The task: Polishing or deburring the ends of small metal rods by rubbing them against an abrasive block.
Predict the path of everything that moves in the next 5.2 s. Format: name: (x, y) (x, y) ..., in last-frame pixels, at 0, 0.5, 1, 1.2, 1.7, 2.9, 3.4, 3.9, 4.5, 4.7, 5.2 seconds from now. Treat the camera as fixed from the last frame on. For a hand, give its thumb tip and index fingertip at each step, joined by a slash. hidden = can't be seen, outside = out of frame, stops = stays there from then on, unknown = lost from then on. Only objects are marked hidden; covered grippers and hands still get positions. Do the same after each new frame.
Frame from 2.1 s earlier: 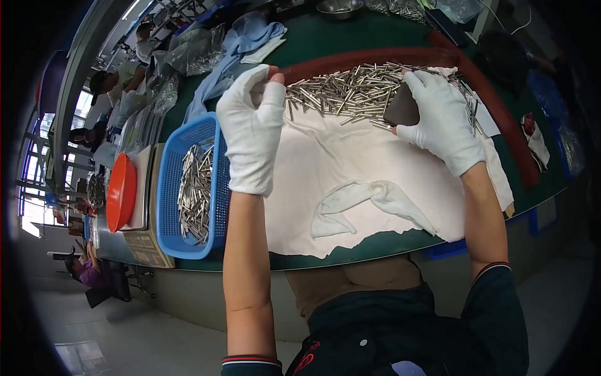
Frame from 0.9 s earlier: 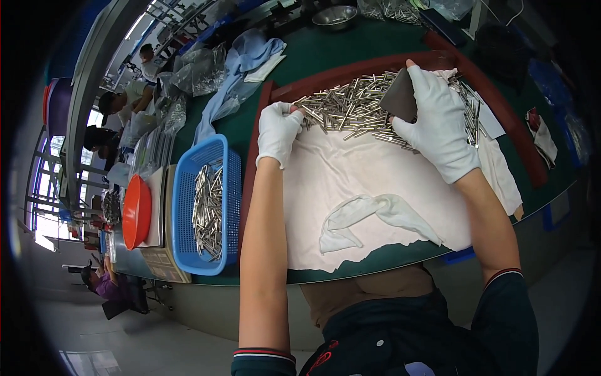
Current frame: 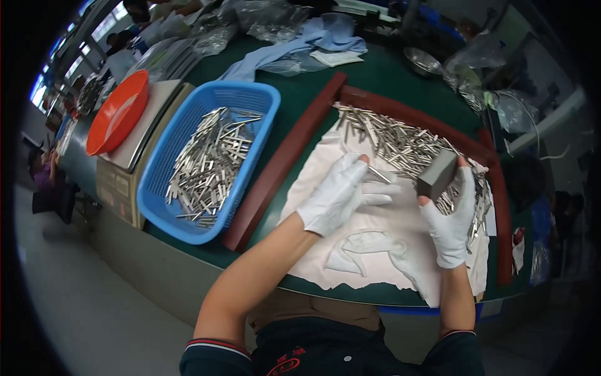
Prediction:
dark gray abrasive block: (437, 175) (450, 172) (449, 170) (454, 172) (430, 179) (420, 183) (423, 181) (424, 180) (422, 181) (422, 183) (435, 179)
small silver metal rod: (377, 174) (376, 169) (389, 172) (397, 172) (396, 182) (401, 194) (400, 191) (402, 186) (403, 196) (401, 196) (401, 179)
left hand: (366, 154)/(376, 160) (366, 153)/(374, 162) (386, 171)/(387, 168) (396, 178)/(390, 159) (393, 202)/(391, 165) (400, 208)/(404, 183) (395, 202)/(400, 178) (395, 200)/(404, 174) (404, 210)/(406, 180) (402, 208)/(404, 177) (400, 197)/(402, 163)
right hand: (417, 198)/(457, 158) (435, 191)/(468, 158) (433, 189)/(467, 157) (439, 191)/(471, 158) (411, 201)/(447, 158) (404, 213)/(438, 161) (404, 213)/(441, 160) (403, 211)/(444, 160) (402, 210)/(447, 161) (403, 211)/(446, 161) (417, 207)/(458, 160)

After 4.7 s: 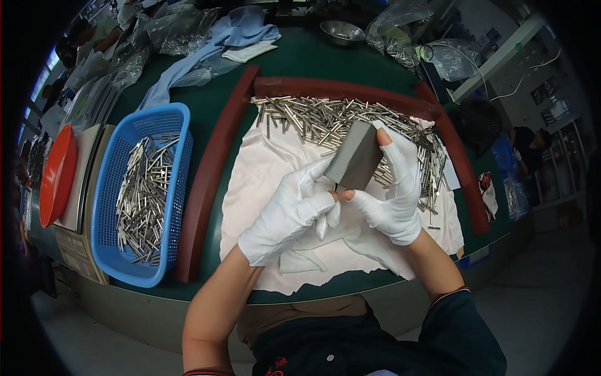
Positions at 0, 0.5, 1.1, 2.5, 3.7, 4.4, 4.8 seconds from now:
dark gray abrasive block: (355, 157) (371, 148) (361, 152) (361, 157) (360, 151) (360, 153) (366, 158)
small silver metal rod: (337, 177) (329, 160) (333, 163) (334, 167) (342, 175) (341, 177) (335, 165)
left hand: (338, 190)/(337, 155) (329, 182)/(328, 141) (330, 186)/(331, 145) (334, 190)/(340, 155) (333, 189)/(337, 153) (335, 191)/(338, 158) (332, 190)/(341, 154)
right hand: (345, 191)/(376, 126) (359, 183)/(392, 121) (351, 187)/(384, 124) (342, 193)/(385, 129) (342, 187)/(387, 126) (342, 190)/(387, 130) (343, 188)/(396, 133)

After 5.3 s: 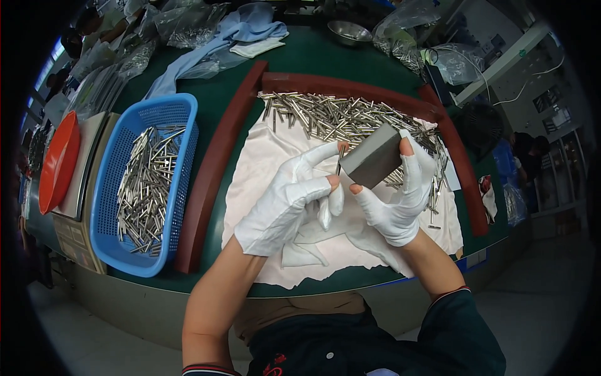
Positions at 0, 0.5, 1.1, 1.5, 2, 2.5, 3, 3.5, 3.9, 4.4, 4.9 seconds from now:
dark gray abrasive block: (372, 156) (369, 154) (375, 156) (381, 149) (365, 154) (366, 156) (382, 147) (373, 151) (364, 156) (363, 155) (384, 147)
small silver metal rod: (339, 161) (340, 161) (341, 162) (337, 156) (341, 168) (345, 179) (332, 154) (337, 159) (343, 173) (347, 178) (330, 151)
left hand: (339, 181)/(342, 149) (336, 180)/(343, 146) (337, 180)/(340, 146) (337, 177)/(335, 140) (340, 179)/(338, 145) (340, 183)/(344, 151) (328, 175)/(332, 137) (329, 179)/(336, 142) (334, 187)/(344, 153) (336, 187)/(346, 157) (329, 171)/(332, 136)
right hand: (350, 185)/(404, 137) (348, 184)/(405, 138) (350, 186)/(404, 138) (359, 179)/(408, 129) (349, 184)/(398, 133) (350, 187)/(399, 133) (363, 176)/(410, 126) (357, 182)/(398, 126) (349, 187)/(387, 127) (347, 186)/(388, 126) (363, 181)/(403, 124)

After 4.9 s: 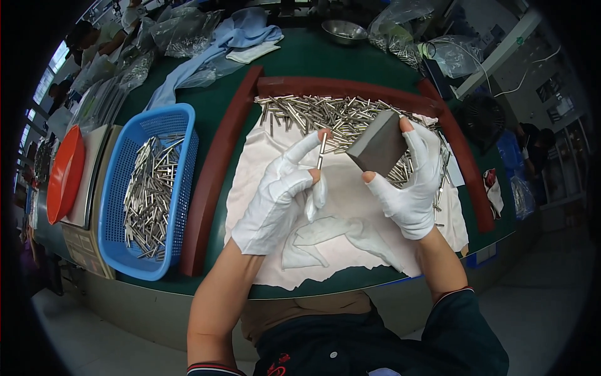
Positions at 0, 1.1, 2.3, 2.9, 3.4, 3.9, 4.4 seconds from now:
dark gray abrasive block: (377, 144) (360, 154) (357, 152) (391, 141) (360, 154) stops
small silver metal rod: (322, 151) (333, 168) (337, 173) (334, 163) (332, 165) stops
left hand: (320, 171)/(325, 136) (326, 179)/(338, 153) (329, 188)/(341, 163) (324, 179)/(338, 148) (325, 181)/(335, 148) (324, 178)/(329, 147) (318, 173)/(330, 148)
right hand: (359, 179)/(394, 119) (348, 182)/(380, 124) (344, 184)/(378, 123) (366, 169)/(416, 117) (349, 181)/(383, 123) (347, 182)/(379, 124) (346, 181)/(378, 126)

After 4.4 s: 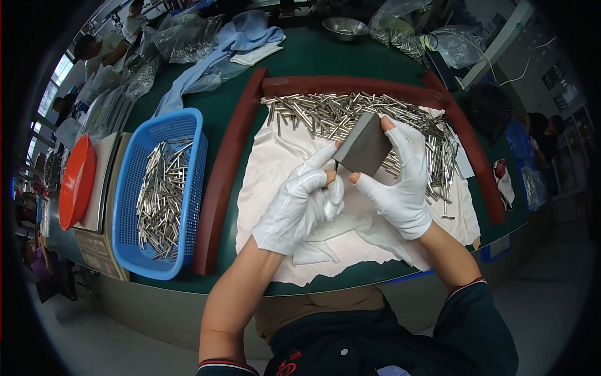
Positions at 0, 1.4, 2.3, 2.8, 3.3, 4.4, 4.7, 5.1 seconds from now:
dark gray abrasive block: (362, 146) (366, 144) (371, 143) (368, 146) (368, 144) (376, 142) (368, 145) (381, 134)
small silver metal rod: (336, 159) (340, 160) (338, 159) (338, 155) (335, 151) (334, 150) (341, 155) (321, 142)
left hand: (326, 169)/(337, 144) (332, 176)/(337, 147) (337, 171)/(333, 140) (337, 173)/(331, 138) (336, 172)/(330, 134) (334, 172)/(328, 129) (336, 178)/(336, 137) (316, 161)/(311, 117)
right hand: (354, 175)/(382, 119) (358, 177)/(381, 119) (358, 172)/(396, 119) (358, 175)/(391, 124) (358, 172)/(390, 123) (365, 171)/(398, 119) (362, 176)/(388, 121) (370, 163)/(401, 109)

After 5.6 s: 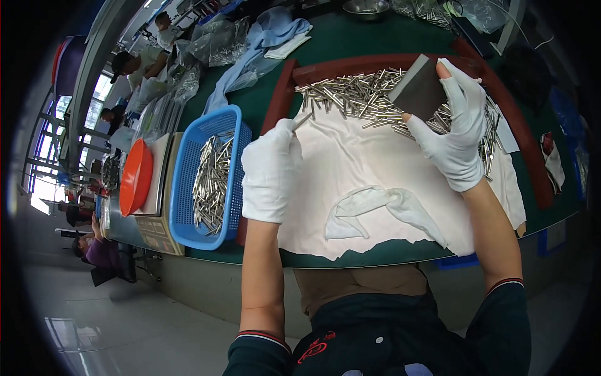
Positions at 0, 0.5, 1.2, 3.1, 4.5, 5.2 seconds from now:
dark gray abrasive block: (419, 88) (426, 88) (468, 63) (385, 132) (394, 131) (379, 134)
small silver metal rod: hidden hidden hidden (367, 148) (368, 147) (355, 153)
left hand: (288, 139)/(290, 132) (192, 184)/(191, 177) (315, 107)/(317, 92) (366, 176)/(362, 133) (366, 174)/(365, 130) (354, 177)/(355, 137)
right hand: (414, 114)/(436, 62) (418, 111)/(443, 65) (485, 68)/(469, 58) (391, 160)/(386, 101) (397, 158)/(396, 101) (382, 167)/(383, 105)

